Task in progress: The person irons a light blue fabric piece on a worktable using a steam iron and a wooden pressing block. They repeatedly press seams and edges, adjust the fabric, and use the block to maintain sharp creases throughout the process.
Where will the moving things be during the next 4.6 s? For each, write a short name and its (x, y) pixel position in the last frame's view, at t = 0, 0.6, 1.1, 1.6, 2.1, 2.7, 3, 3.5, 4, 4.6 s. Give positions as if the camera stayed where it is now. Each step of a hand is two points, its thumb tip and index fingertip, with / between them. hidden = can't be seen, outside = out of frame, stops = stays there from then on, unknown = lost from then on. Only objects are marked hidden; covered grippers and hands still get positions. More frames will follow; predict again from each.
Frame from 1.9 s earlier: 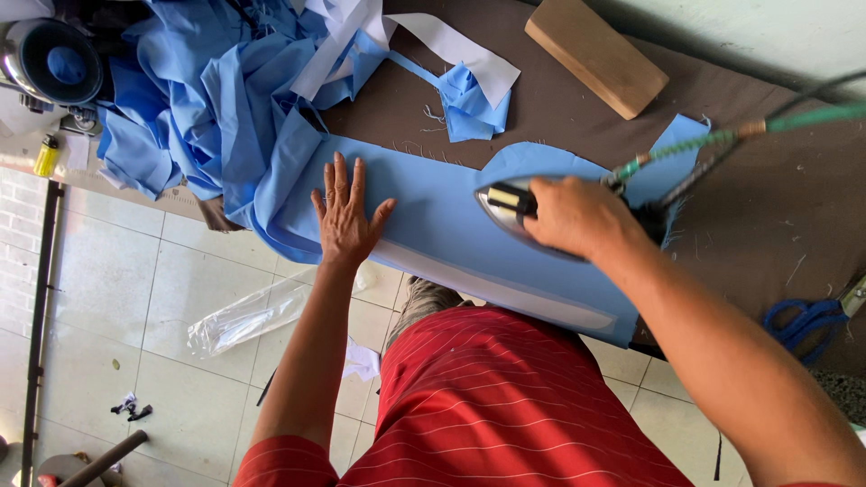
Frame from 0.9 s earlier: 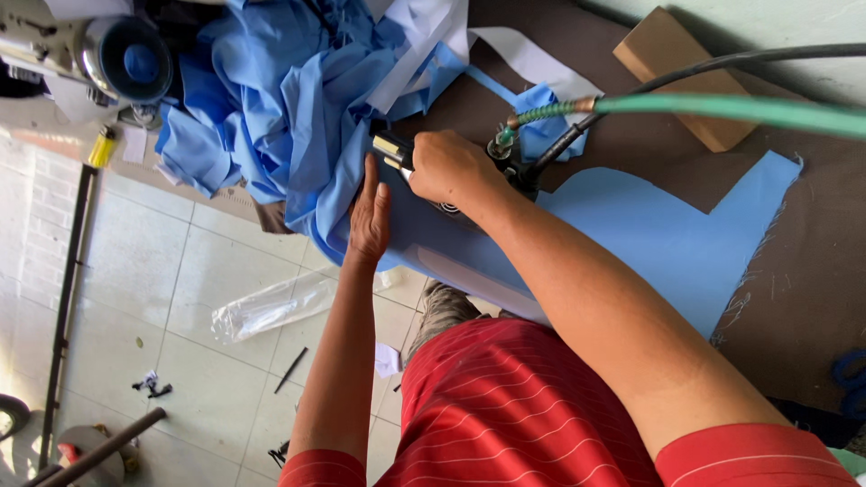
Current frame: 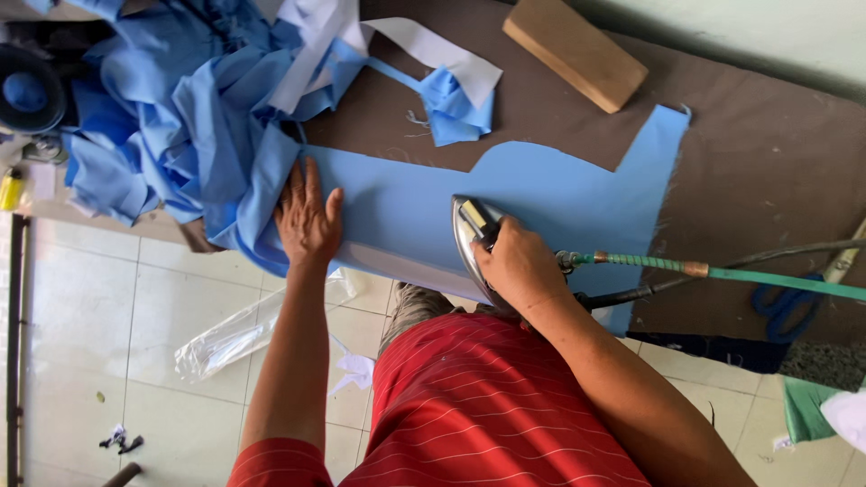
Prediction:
steam iron with green hose: (503, 257) (611, 237) (652, 202) (620, 303) (601, 317) (627, 251) (659, 196) (606, 215) (538, 264) (421, 247)
right hand: (475, 245)/(500, 241) (612, 212)/(636, 219) (662, 173)/(669, 184) (584, 321)/(591, 301) (566, 351)/(566, 328) (595, 250)/(610, 256) (634, 193)/(646, 188) (580, 229)/(588, 219) (505, 291)/(502, 271) (383, 258)/(393, 254)

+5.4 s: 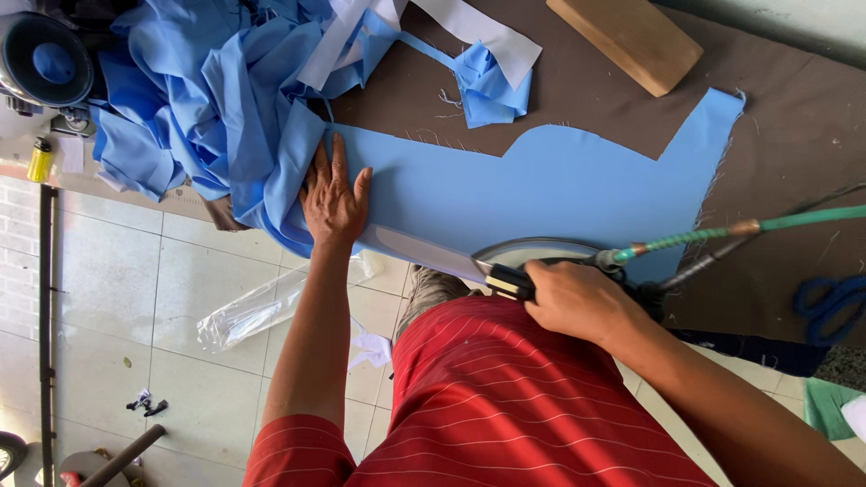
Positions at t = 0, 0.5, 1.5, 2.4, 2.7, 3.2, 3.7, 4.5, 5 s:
steam iron with green hose: (562, 273) (633, 298) (630, 180) (826, 189) (842, 184) outside stops
white collar interfacing strip: (474, 23) (474, 23) (474, 23) (474, 23) (475, 29) (582, 163) (558, 281) (572, 257) (549, 248)
left hand: (367, 170)/(336, 137) (368, 172)/(336, 139) (367, 173)/(336, 139) (454, 66)/(444, 87) outside/(438, 2) (550, 201)/(559, 192) (496, 263)/(497, 242) (424, 217)/(412, 210) (410, 209)/(399, 198)
right hand: (528, 302)/(535, 282) (599, 327)/(620, 311) (625, 142)/(641, 143) (840, 210)/(859, 223) (846, 215)/(856, 230) (690, 234)/(709, 211) (628, 313)/(633, 309) (713, 294)/(707, 291) (679, 279)/(675, 288)

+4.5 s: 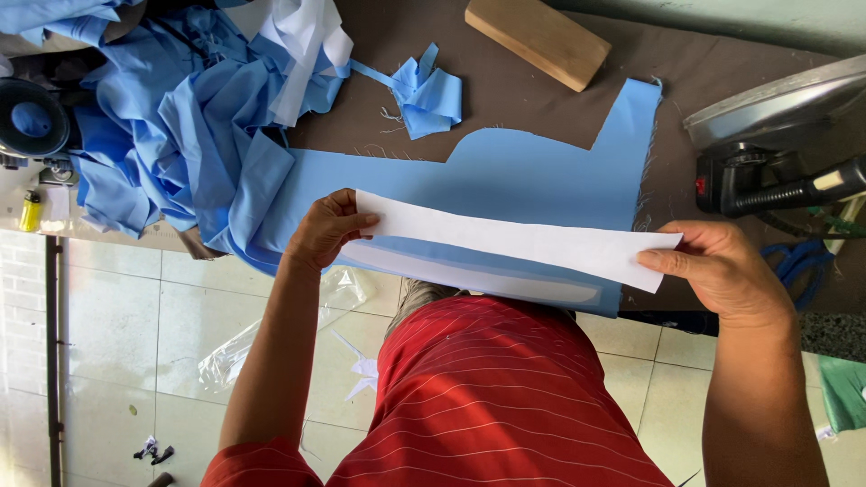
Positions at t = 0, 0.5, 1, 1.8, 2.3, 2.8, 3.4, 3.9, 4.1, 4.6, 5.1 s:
steam iron with green hose: (774, 139) (774, 139) (774, 139) (774, 139) (774, 139) (774, 139) (774, 139) (729, 170) (611, 253) (583, 252) (582, 249)
white collar interfacing strip: (511, 239) (494, 236) (483, 241) (486, 238) (483, 235) stops
left hand: (376, 220)/(365, 215) (365, 215)/(356, 207) (369, 221)/(362, 219) (369, 214)/(363, 216) (374, 219)/(366, 209) (444, 274)/(422, 227) (457, 279)/(441, 230) (455, 279)/(440, 230) (457, 278)/(442, 229) (453, 272)/(439, 227) (397, 242)/(366, 206)
right hand: (645, 259)/(641, 258) (617, 251)/(617, 261) (583, 253)/(603, 264) (586, 247)/(605, 256) (590, 247)/(604, 251) (605, 248)/(625, 239) (638, 246)/(648, 235) (722, 180)/(740, 187) (580, 253)/(611, 235) (572, 269)/(571, 250) (569, 262)/(575, 249)

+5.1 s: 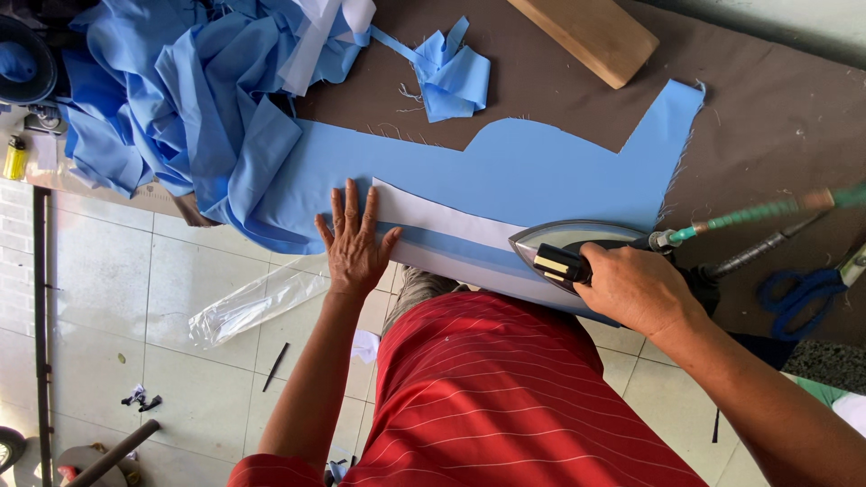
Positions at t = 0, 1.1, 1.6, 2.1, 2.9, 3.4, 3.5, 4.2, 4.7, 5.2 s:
steam iron with green hose: (598, 260) (643, 276) (587, 256) (531, 240) (483, 227) (479, 226) (479, 226) (549, 245) (622, 267) (536, 242)
left hand: (403, 229)/(374, 188) (396, 207)/(343, 168) (399, 206)/(344, 167) (383, 197)/(321, 164) (361, 196)/(312, 162) (377, 208)/(310, 162) stops
right hand: (582, 271)/(589, 257) (636, 307)/(653, 298) (565, 269)/(575, 266) (509, 255)/(522, 246) (459, 236)/(472, 229) (454, 236)/(468, 229) (453, 235)/(467, 227) (530, 256)/(541, 241) (610, 284)/(629, 267) (510, 257)/(525, 239)

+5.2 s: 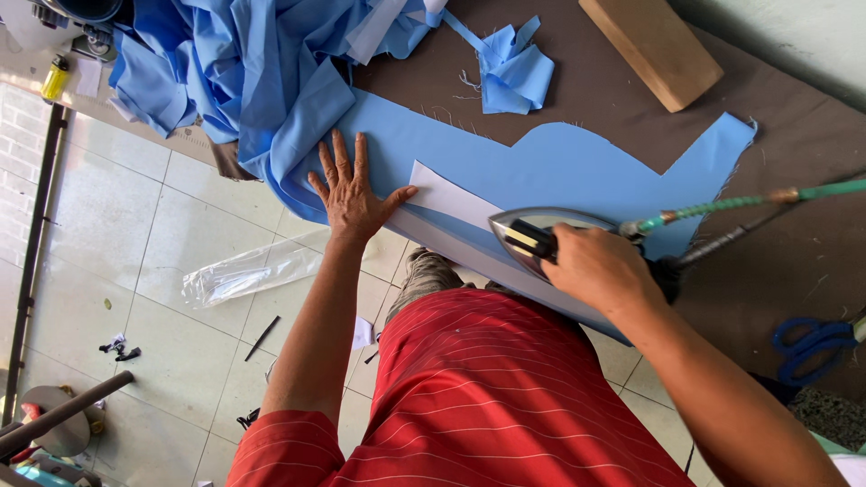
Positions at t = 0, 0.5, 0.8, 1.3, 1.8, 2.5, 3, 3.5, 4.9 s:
steam iron with green hose: (575, 248) (492, 207) (467, 198) (444, 186) (435, 183) stops
left hand: (418, 191)/(361, 133) (385, 166)/(359, 130) (374, 162)/(353, 131) (368, 160)/(351, 129) stops
right hand: (546, 258)/(561, 244) (456, 216)/(477, 204) (428, 201)/(450, 192) (404, 190)/(427, 182) (399, 188)/(420, 176) stops

